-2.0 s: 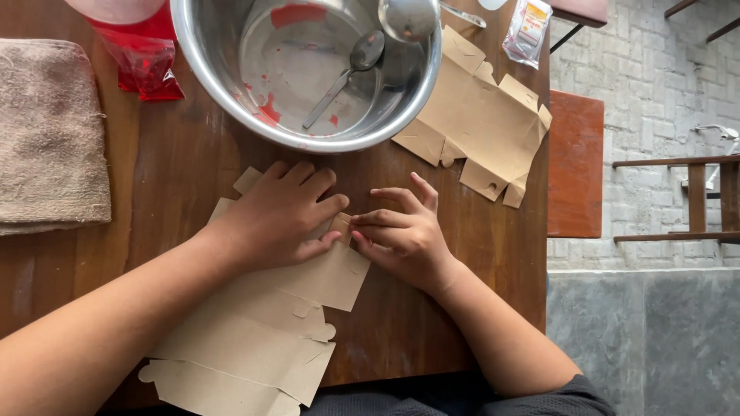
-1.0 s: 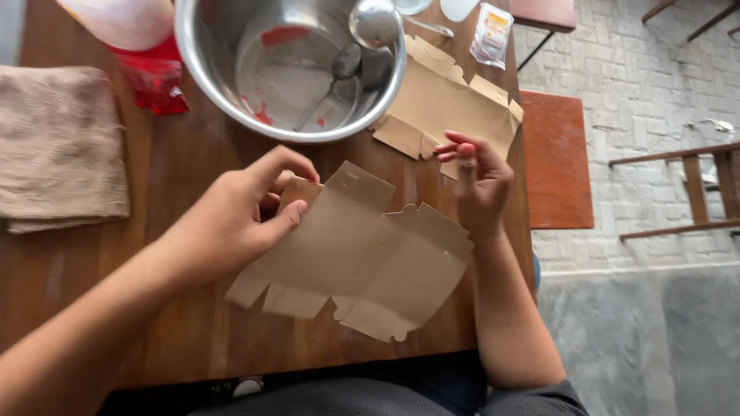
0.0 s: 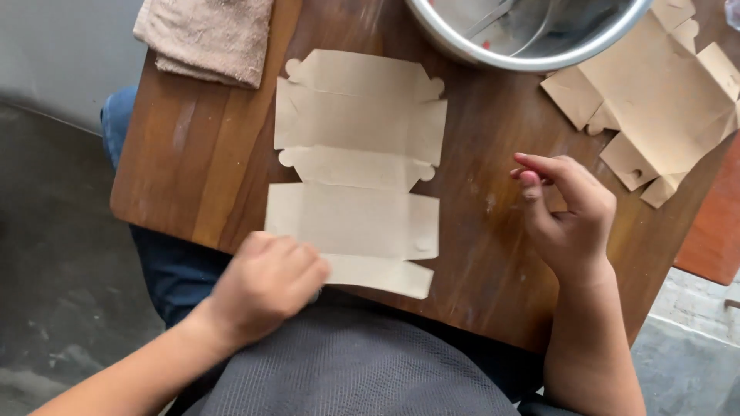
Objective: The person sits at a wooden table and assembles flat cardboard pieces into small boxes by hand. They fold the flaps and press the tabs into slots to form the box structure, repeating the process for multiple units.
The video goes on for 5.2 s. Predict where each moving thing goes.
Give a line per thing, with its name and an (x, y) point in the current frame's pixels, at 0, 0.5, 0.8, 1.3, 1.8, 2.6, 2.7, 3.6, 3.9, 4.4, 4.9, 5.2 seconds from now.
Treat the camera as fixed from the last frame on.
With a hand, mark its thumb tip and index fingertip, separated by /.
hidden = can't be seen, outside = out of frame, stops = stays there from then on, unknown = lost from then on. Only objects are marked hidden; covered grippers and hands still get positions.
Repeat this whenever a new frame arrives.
flat brown cardboard box blank: (356, 173) (367, 130) (357, 128) (340, 134) (329, 134) stops
left hand: (318, 260)/(309, 278) (419, 247)/(413, 215) (378, 239)/(388, 222) (371, 253)/(362, 226) (407, 213)/(392, 192) (408, 213)/(438, 129) (408, 214)/(438, 129) (407, 220)/(438, 128) (406, 221)/(438, 129) (410, 218)/(439, 129) (412, 216)/(440, 130) (409, 220)/(451, 118)
right hand: (525, 170)/(519, 161) (466, 211)/(488, 162) (453, 206)/(454, 194) (420, 227)/(419, 225) (417, 223)/(418, 221) (418, 231)/(416, 225) (417, 224)/(416, 218) (421, 228)/(425, 222) (421, 228)/(426, 224) (419, 226)/(423, 222) (418, 217)/(417, 211) (417, 225)/(419, 221)

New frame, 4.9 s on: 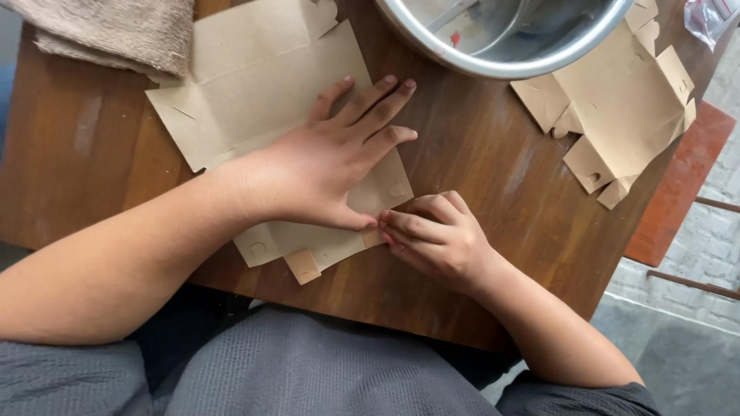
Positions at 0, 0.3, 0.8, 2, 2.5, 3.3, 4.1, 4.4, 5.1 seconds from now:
left hand: (379, 228)/(409, 134) (376, 231)/(421, 121) (376, 228)/(421, 120) (378, 232)/(419, 121) (378, 229)/(419, 121) (381, 227)/(420, 121) stops
right hand: (386, 230)/(385, 224) (385, 238)/(387, 234) (387, 242)/(393, 238) (383, 242)/(389, 238) (389, 231)/(390, 227) (390, 223)/(390, 217) (379, 223)/(427, 209) stops

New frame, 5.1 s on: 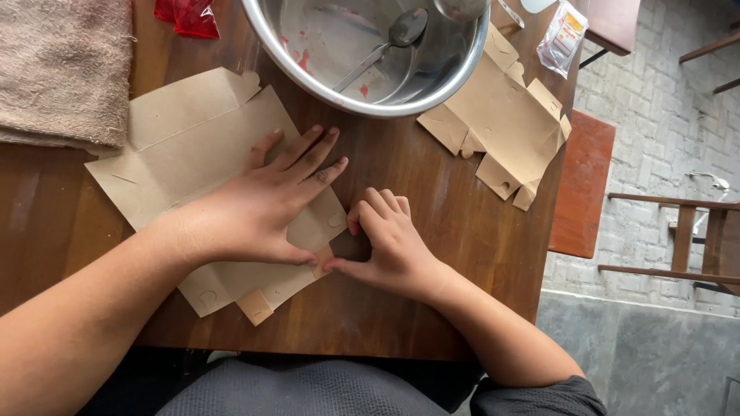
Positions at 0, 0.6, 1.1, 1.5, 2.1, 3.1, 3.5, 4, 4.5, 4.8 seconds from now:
right hand: (321, 266)/(360, 235) (326, 256)/(360, 232) (319, 240)/(354, 226) (322, 253)/(357, 231) (323, 264)/(356, 233) (328, 254)/(343, 243) (333, 267)/(332, 265) (331, 255)/(323, 247) (333, 262)/(329, 257) (333, 255)/(326, 246)

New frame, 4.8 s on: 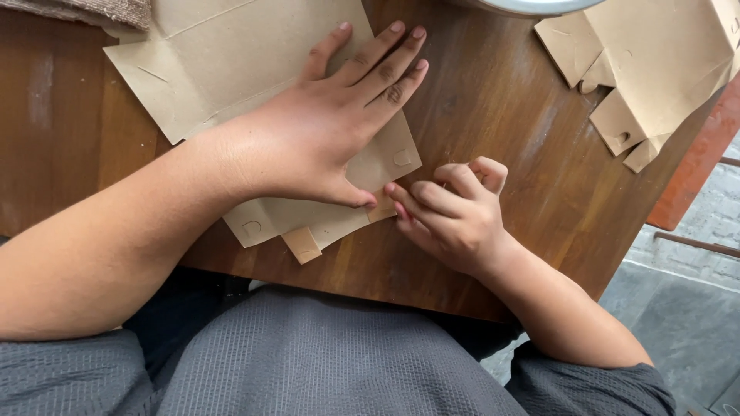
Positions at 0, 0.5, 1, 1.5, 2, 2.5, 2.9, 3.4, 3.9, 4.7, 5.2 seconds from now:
right hand: (399, 200)/(392, 187) (401, 209)/(404, 207) (398, 215)/(401, 213) (397, 210)/(394, 200) (400, 201)/(392, 190) (401, 200)/(393, 189) (398, 195)/(388, 186) (400, 203)/(391, 194) (392, 186)/(427, 174) (392, 207)/(426, 178) (389, 179)/(425, 169)

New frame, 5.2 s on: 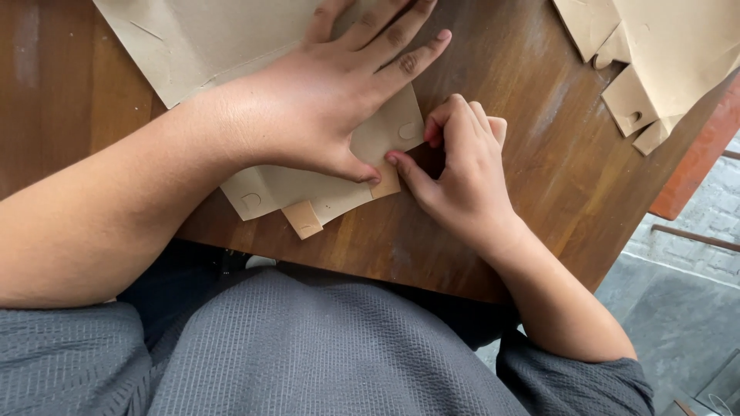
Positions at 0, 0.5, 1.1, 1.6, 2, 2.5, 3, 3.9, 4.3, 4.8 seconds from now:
right hand: (394, 153)/(432, 143) (398, 176)/(431, 161) (393, 166)/(436, 156) (393, 167)/(437, 154) (396, 163)/(436, 153) (393, 151)/(438, 153) (395, 171)/(442, 158) (392, 151)/(440, 153) (393, 181)/(441, 159) (392, 155)/(439, 152)

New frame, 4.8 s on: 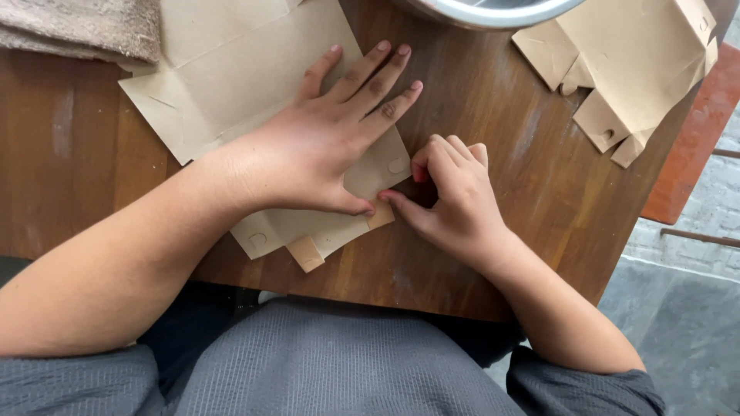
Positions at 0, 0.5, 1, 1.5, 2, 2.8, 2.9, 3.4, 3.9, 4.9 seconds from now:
flat brown cardboard box blank: (266, 127) (268, 126) (267, 124) (267, 127) (266, 128) (268, 126) (267, 127) (266, 131) (270, 128) (283, 117)
left hand: (375, 213)/(419, 85) (374, 218)/(420, 83) (378, 216)/(419, 81) (375, 217)/(422, 82) (373, 212)/(419, 87) (373, 217)/(419, 89) (372, 215)/(418, 89) (375, 215)/(418, 92) (377, 210)/(419, 92) (408, 133)/(389, 137)
right hand: (382, 189)/(424, 183) (387, 213)/(427, 192) (385, 205)/(427, 187) (387, 209)/(426, 189) (382, 186)/(425, 181) (387, 213)/(426, 190) (387, 220)/(428, 188) (383, 200)/(428, 185) (379, 188)/(429, 180) (392, 203)/(427, 204)

